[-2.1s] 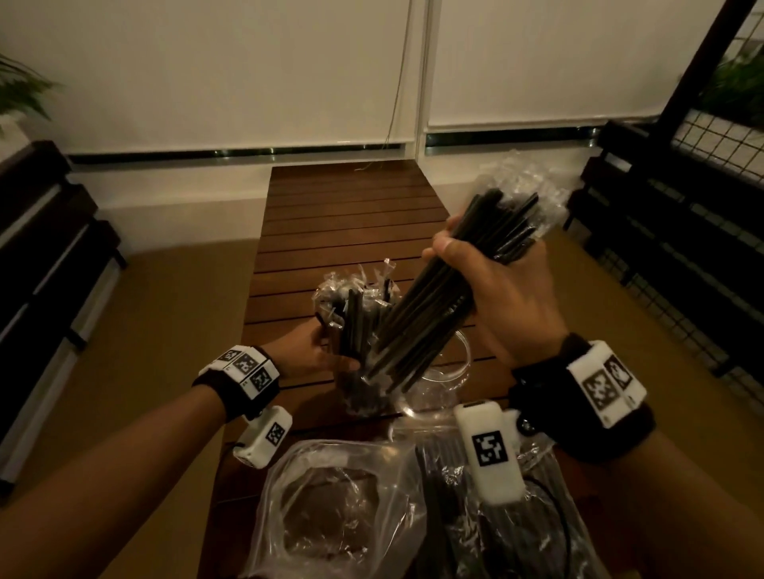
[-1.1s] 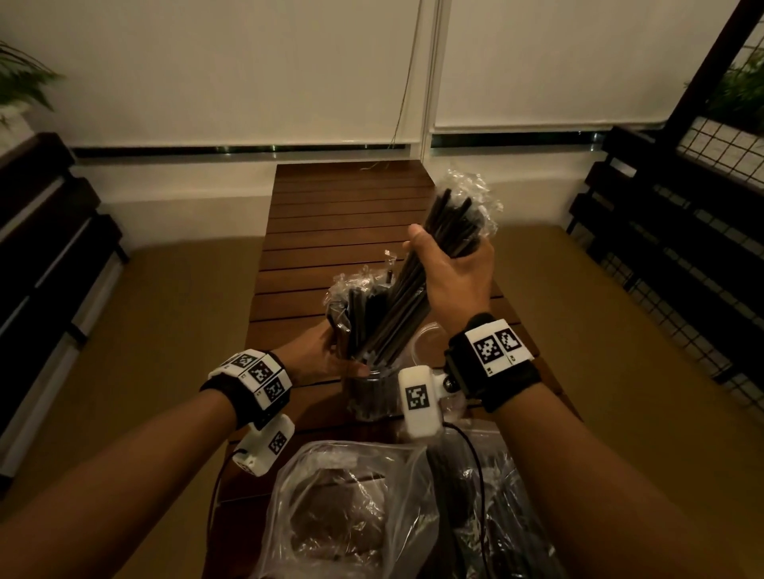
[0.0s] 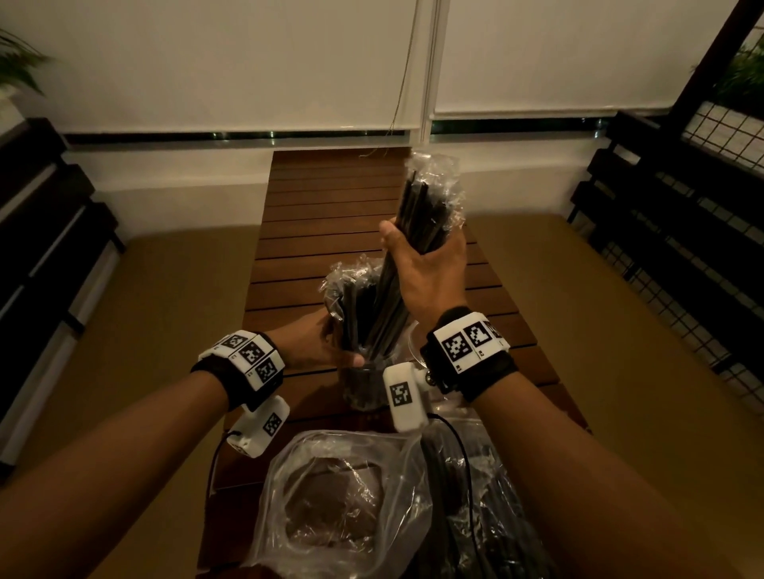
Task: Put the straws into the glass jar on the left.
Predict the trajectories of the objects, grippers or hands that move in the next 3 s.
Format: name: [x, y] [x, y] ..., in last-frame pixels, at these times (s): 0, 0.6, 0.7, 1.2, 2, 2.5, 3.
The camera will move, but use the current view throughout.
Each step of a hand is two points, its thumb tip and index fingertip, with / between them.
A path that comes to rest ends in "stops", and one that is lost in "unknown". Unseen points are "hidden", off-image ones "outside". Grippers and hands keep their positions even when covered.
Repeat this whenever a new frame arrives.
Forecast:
bundle of clear-wrapped straws: [406, 265] [382, 278] [384, 282] [378, 295] [374, 324] [369, 333] [375, 330]
right hand: [380, 220]/[395, 219] [356, 261]/[371, 258] [356, 263]/[370, 265] [331, 219]/[386, 151] [357, 195]/[366, 211] [328, 300]/[333, 274] [396, 198]/[378, 210]

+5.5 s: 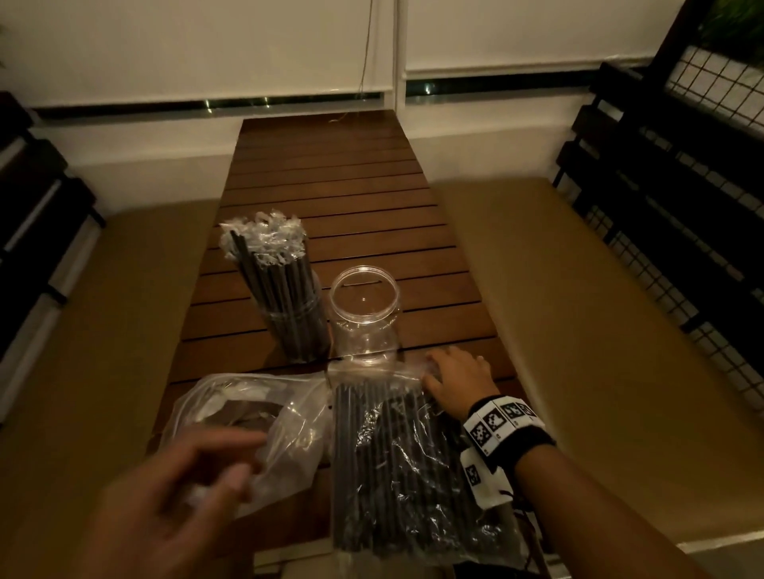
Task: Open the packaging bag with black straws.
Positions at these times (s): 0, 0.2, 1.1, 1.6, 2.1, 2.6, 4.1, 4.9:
zip bag for black straws: [412, 466] [422, 469] [437, 466] [486, 391] [449, 446] [435, 443] [388, 453] [386, 458]
large bundle of black straws: [406, 468] [406, 468] [443, 492] [485, 400] hidden hidden hidden hidden
left hand: [243, 489]/[268, 451] [405, 461]/[418, 456] [318, 335]/[330, 338] [354, 314]/[358, 348] [426, 350]/[422, 398] [415, 374]/[407, 389] [393, 365]/[391, 388] [389, 384]/[385, 389]
right hand: [422, 371]/[425, 354] [424, 372]/[423, 376] [470, 355]/[461, 360] [495, 339]/[483, 341] [437, 389]/[418, 403] [407, 388]/[408, 382] [370, 406]/[387, 389] [388, 388]/[390, 384]

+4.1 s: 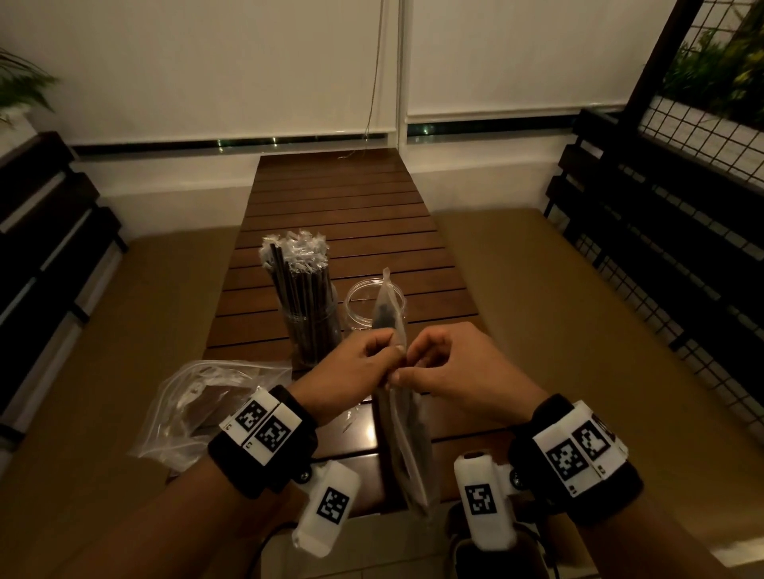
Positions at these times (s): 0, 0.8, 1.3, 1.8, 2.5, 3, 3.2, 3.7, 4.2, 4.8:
zip bag for black straws: [403, 406] [403, 408] [403, 406] [404, 406] [401, 404] [406, 405] [409, 407] [409, 408] [407, 407] [418, 399]
left hand: [404, 349]/[403, 369] [402, 361]/[399, 366] [402, 360]/[395, 367] [400, 361]/[394, 369] [397, 360]/[393, 362] [403, 360]/[399, 367] [406, 366]/[401, 371] [401, 324]/[403, 345] [401, 318]/[410, 343] [368, 328]/[363, 359]
right hand: [388, 375]/[400, 365] [401, 364]/[402, 361] [396, 351]/[400, 359] [403, 347]/[400, 361] [407, 350]/[414, 360] [409, 338]/[416, 354] [401, 324]/[406, 331] [408, 326]/[401, 340] [408, 332]/[399, 342] [481, 312]/[480, 314]

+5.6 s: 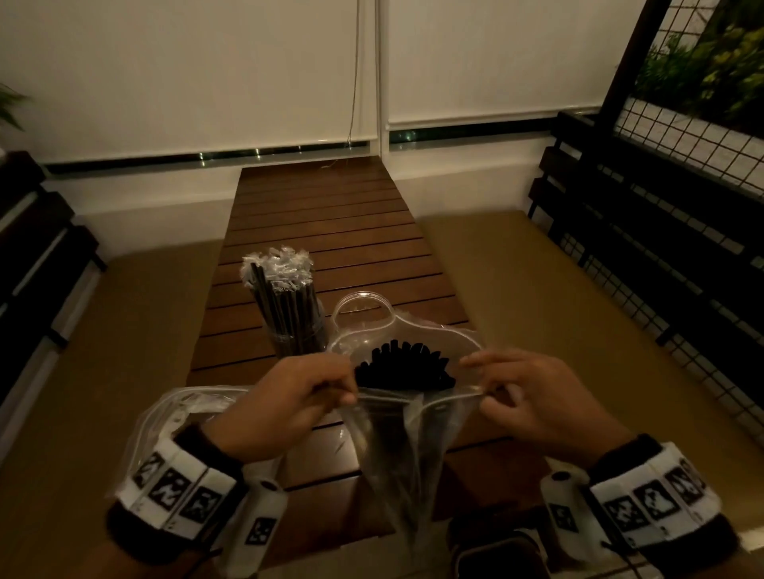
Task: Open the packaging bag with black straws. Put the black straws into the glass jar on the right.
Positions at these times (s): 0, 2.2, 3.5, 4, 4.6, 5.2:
zip bag for black straws: [406, 424] hidden hidden hidden [375, 489] [401, 484]
large bundle of black straws: [403, 388] hidden hidden hidden [378, 425] [392, 403]

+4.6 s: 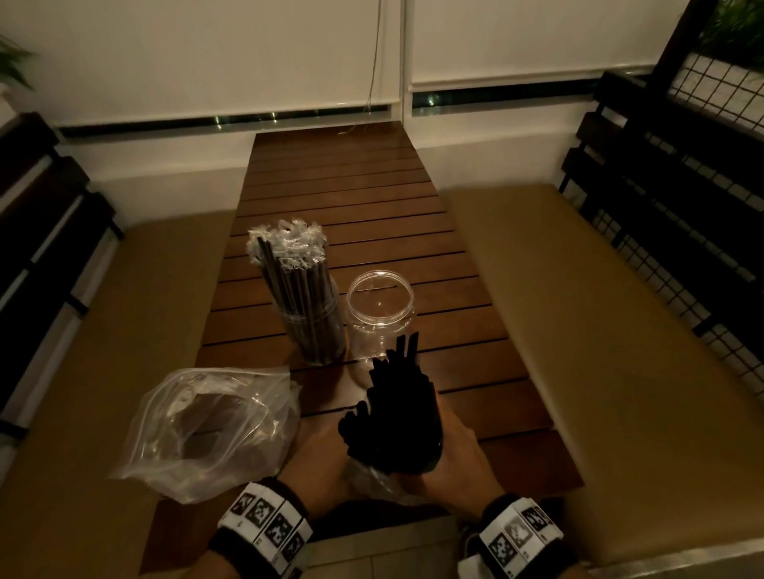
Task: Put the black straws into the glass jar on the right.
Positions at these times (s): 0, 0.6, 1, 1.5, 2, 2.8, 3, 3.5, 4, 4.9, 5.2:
zip bag for black straws: [388, 485] [416, 483] [423, 469] [423, 469] [423, 469] [423, 469] [423, 469] [413, 463] [415, 477] [425, 468] [425, 468]
large bundle of black straws: [393, 415] [409, 394] [417, 394] [410, 380] [406, 391] [418, 399] [419, 403] [410, 394] [408, 408] [419, 389] [424, 393]
left hand: [377, 474]/[368, 455] [425, 462]/[403, 358] [433, 461]/[392, 332] [430, 434]/[384, 321] [414, 439]/[387, 332] [422, 415]/[426, 344] [426, 419]/[431, 345] [376, 363]/[372, 319] [413, 465]/[401, 438] [433, 442]/[397, 322] [436, 423]/[422, 328]
right hand: [383, 462]/[402, 387] [401, 404]/[407, 375] [414, 448]/[425, 331] [411, 435]/[423, 326] [402, 431]/[405, 367] [423, 423]/[415, 367] [412, 445]/[412, 373] [418, 430]/[417, 399] [415, 440]/[414, 409] [421, 437]/[417, 344] [427, 412]/[416, 345]

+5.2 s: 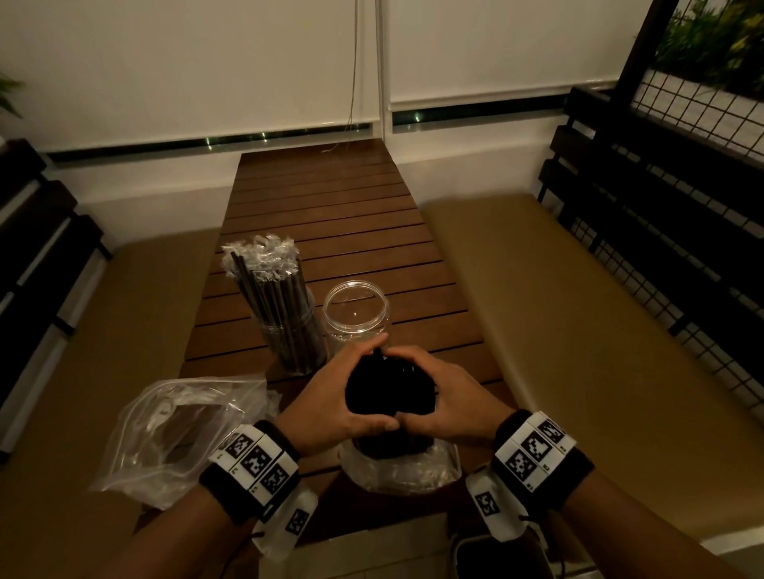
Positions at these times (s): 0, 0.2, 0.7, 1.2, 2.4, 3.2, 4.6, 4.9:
large bundle of black straws: [390, 394] [392, 395] [393, 395] [382, 403] [359, 402] stops
handful of black straws: hidden hidden [430, 385] [412, 385] [397, 381] [422, 359] [345, 306] [345, 306]
left hand: [400, 421]/[387, 333] [397, 409]/[393, 347] [392, 408]/[390, 354] [391, 425]/[390, 355] [374, 412]/[376, 361] [369, 404]/[372, 373] [371, 409]/[374, 376] [371, 411]/[374, 380]
right hand: [394, 412]/[383, 349] [399, 408]/[396, 357] [406, 403]/[404, 371] [389, 401]/[387, 376] [376, 396]/[378, 386] [411, 327]/[413, 322] [354, 256]/[359, 243] [423, 324]/[426, 308]

